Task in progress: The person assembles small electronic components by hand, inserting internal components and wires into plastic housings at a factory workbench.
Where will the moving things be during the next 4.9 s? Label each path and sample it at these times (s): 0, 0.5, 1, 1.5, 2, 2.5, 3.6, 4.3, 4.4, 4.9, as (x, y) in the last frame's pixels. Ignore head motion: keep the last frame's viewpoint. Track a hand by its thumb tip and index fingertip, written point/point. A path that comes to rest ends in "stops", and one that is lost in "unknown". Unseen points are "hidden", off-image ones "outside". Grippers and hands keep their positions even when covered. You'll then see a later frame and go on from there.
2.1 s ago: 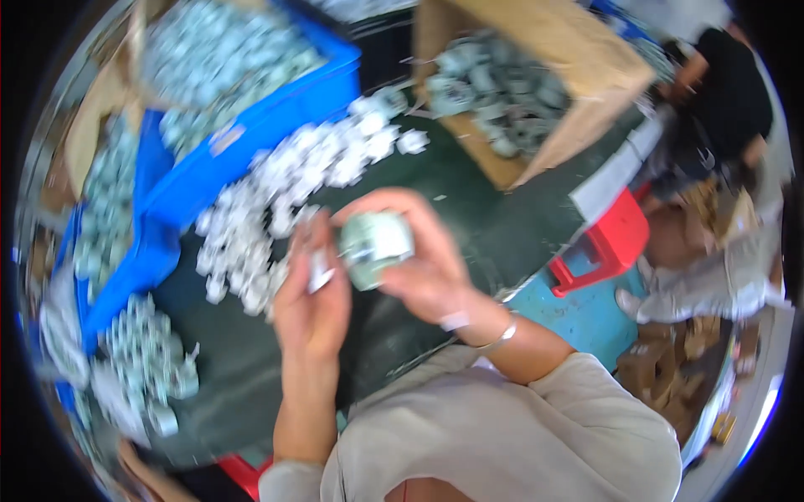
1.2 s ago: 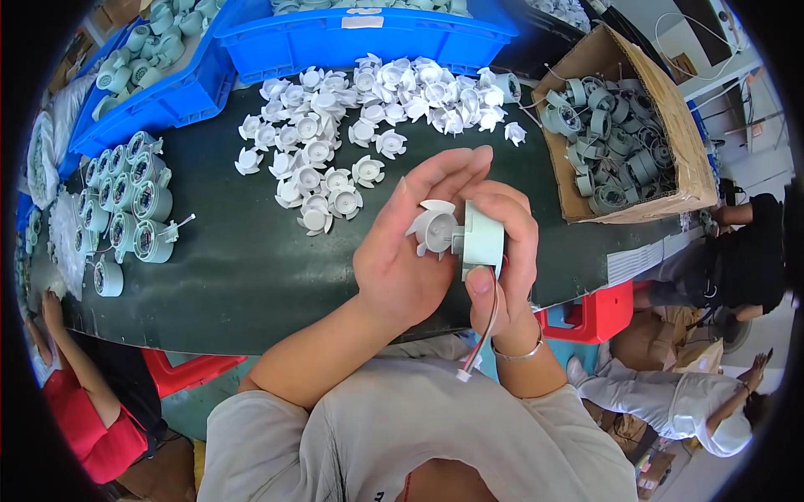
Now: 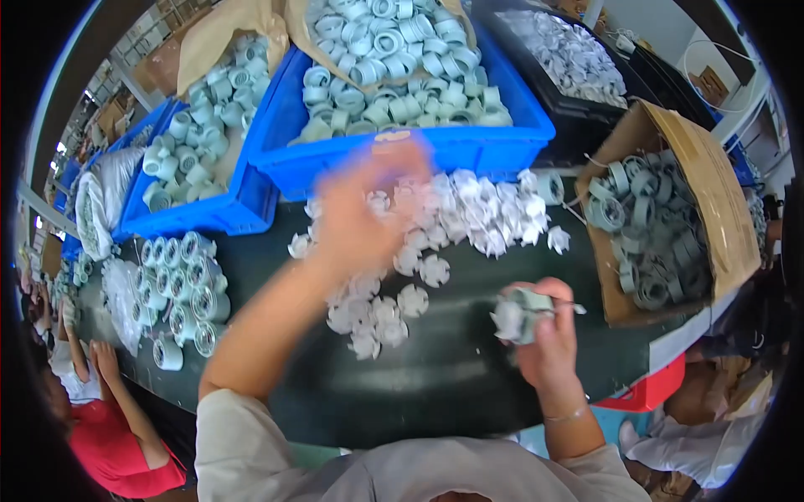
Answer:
pale green motor housing with wire: (533, 314) (536, 266) (538, 287) (556, 343) (569, 431) (562, 444) (537, 460) (413, 410) (412, 399) (443, 252)
white plastic fan impeller: (507, 318) (514, 296) (508, 303) hidden hidden hidden hidden hidden hidden hidden
pale green plastic ring cover: hidden hidden hidden (498, 328) (495, 395) (501, 412) (500, 421) (441, 394) (438, 390) (502, 294)
left hand: (424, 189)/(420, 156) (353, 92)/(338, 80) (364, 75)/(338, 69) (487, 357)/(503, 295) (507, 426)/(508, 368) (511, 440)/(518, 398) (498, 455)/(512, 387) (443, 360)/(452, 303) (438, 357)/(439, 300) (216, 154)/(203, 148)
right hand: (546, 322)/(538, 287) (521, 320)/(539, 274) (514, 325)/(533, 281) (523, 346)/(535, 296) (557, 413)/(552, 363) (547, 429)/(545, 384) (546, 419)/(539, 398) (450, 359)/(432, 343) (447, 357)/(433, 345) (532, 264)/(514, 266)

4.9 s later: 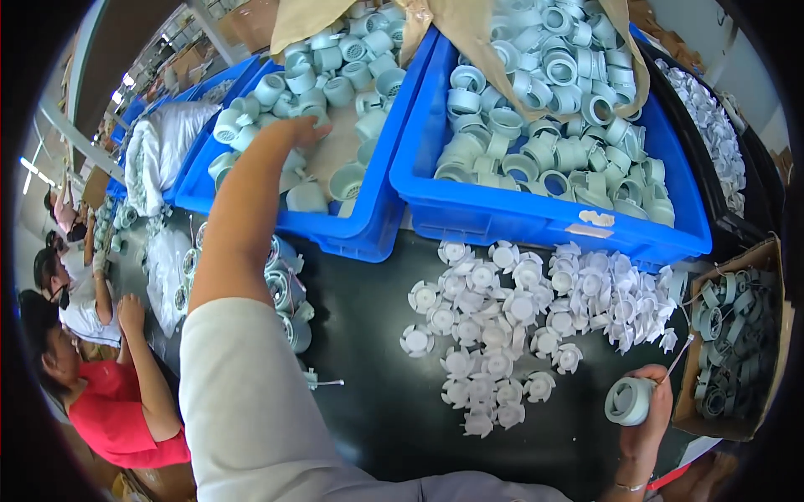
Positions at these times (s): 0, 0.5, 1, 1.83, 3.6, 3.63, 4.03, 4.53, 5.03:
pale green motor housing with wire: (641, 397) (649, 471) (586, 467) (534, 444) (347, 361) stops
pale green plastic ring cover: (624, 402) (640, 428) hidden hidden hidden hidden hidden hidden hidden
pale green outer fan shell: hidden (552, 350) (556, 451) (516, 437) (357, 363) stops
pale green motor housing with wire: (677, 285) (677, 285) (677, 285) (677, 285) (645, 489) (641, 496) outside outside outside
white plastic fan impeller: (668, 339) (668, 339) (668, 339) (668, 339) (579, 448) (578, 449) (585, 452) (560, 448) outside
left hand: (331, 133)/(313, 120) (513, 383)/(558, 307) (571, 494)/(588, 450) (547, 483)/(553, 434) (571, 398)/(585, 436) (567, 398)/(581, 438) (589, 405)/(597, 440) (567, 400)/(612, 423) (574, 452)/(643, 457)
right hand: (662, 386)/(640, 375) (644, 450)/(674, 398) outside/(606, 461) outside/(570, 464) outside/(665, 448) outside/(667, 454) outside/(653, 469) outside/(614, 488) outside/(603, 494)

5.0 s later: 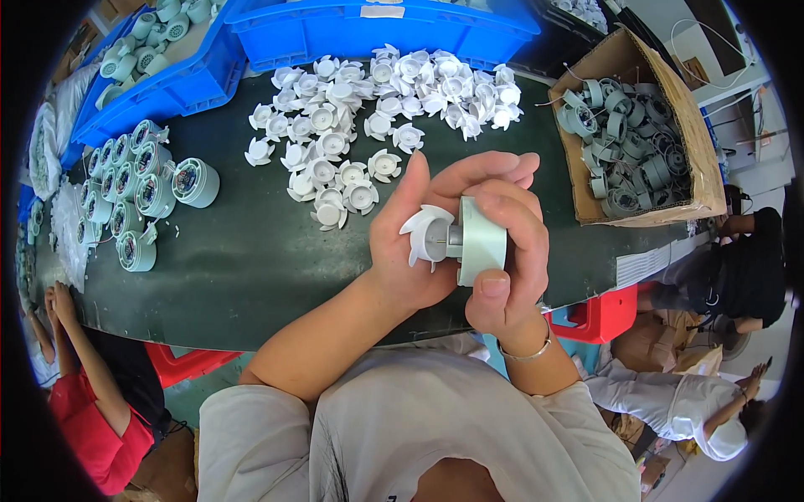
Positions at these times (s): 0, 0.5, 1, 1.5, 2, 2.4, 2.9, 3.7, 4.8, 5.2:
pale green motor housing with wire: (480, 241) (501, 276) (534, 159) (562, 157) (539, 221) (562, 276) (580, 273) (565, 248) (482, 144) (484, 109)
white plastic fan impeller: (430, 236) (489, 178) (517, 149) (549, 150) hidden hidden hidden hidden hidden hidden
pale green plastic ring cover: hidden hidden hidden outside (497, 222) (516, 282) (520, 289) (531, 268) (466, 160) (438, 101)
left hand: (408, 153)/(513, 154) (468, 235)/(525, 166) outside outside (487, 258)/(510, 188) (495, 305)/(549, 247) (496, 317)/(554, 245) (514, 305)/(542, 219) (166, 77)/(158, 57) (312, 53)/(325, 32)
right hand: (479, 279)/(481, 199) (488, 303)/(486, 233) (580, 173)/(521, 140) (567, 184)/(549, 142) (532, 235)/(531, 187) (575, 276)/(551, 233) (579, 284)/(568, 235) (577, 240)/(546, 209) (506, 125)/(483, 135) (467, 109)/(478, 73)

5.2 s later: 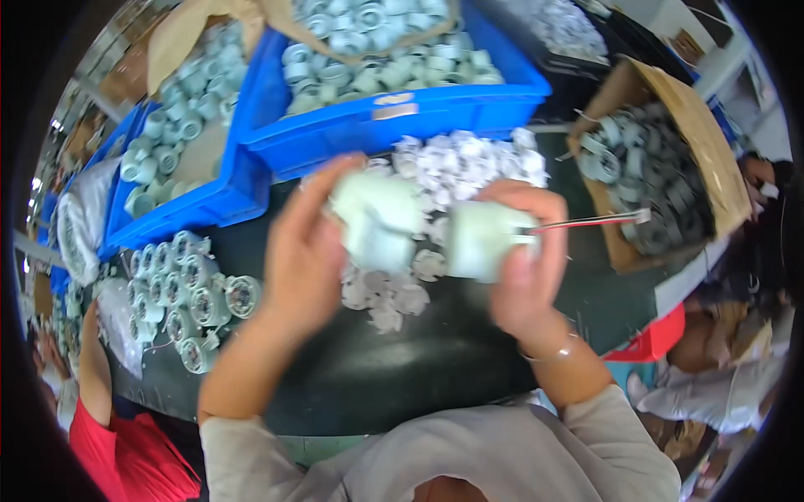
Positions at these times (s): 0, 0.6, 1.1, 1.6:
pale green motor housing with wire: (513, 242) (545, 340) (365, 329) (246, 316)
pale green outer fan shell: (377, 220) (514, 328) (372, 332) (254, 318)
left hand: (345, 212)/(347, 164) (487, 282)/(527, 280) (361, 326)/(360, 302) (231, 308)/(241, 320)
right hand: (497, 249)/(503, 199) (563, 361)/(547, 273) (475, 365)/(474, 292) (621, 226)/(627, 212)

